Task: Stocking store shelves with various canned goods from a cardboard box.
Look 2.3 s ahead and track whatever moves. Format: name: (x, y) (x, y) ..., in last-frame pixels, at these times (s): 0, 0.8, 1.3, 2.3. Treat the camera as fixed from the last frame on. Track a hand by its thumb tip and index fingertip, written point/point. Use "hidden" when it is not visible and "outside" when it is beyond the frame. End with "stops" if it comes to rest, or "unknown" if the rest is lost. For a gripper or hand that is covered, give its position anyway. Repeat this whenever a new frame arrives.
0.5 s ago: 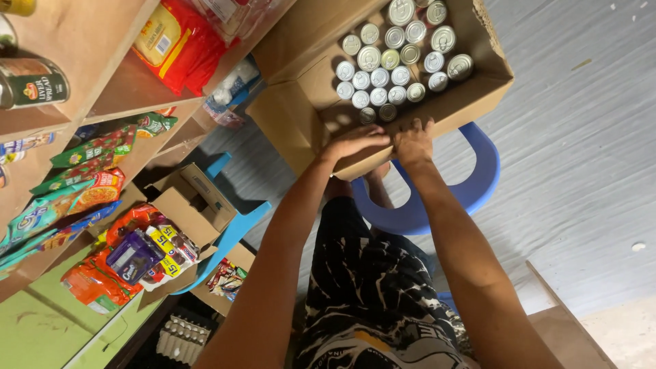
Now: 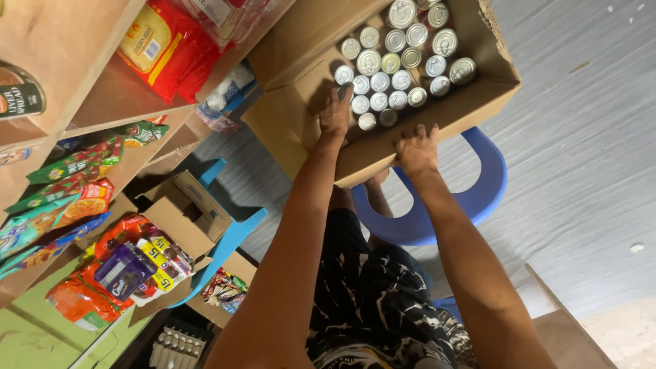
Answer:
small can with blue, white and orange label: (344, 94) (356, 118) (353, 265) (269, 341)
left hand: (341, 108)/(351, 84) (356, 119)/(341, 99) (351, 225)/(331, 210) (266, 293)/(257, 245)
right hand: (392, 164)/(396, 140) (404, 167)/(401, 139) (355, 250)/(369, 211) (322, 297)/(319, 259)

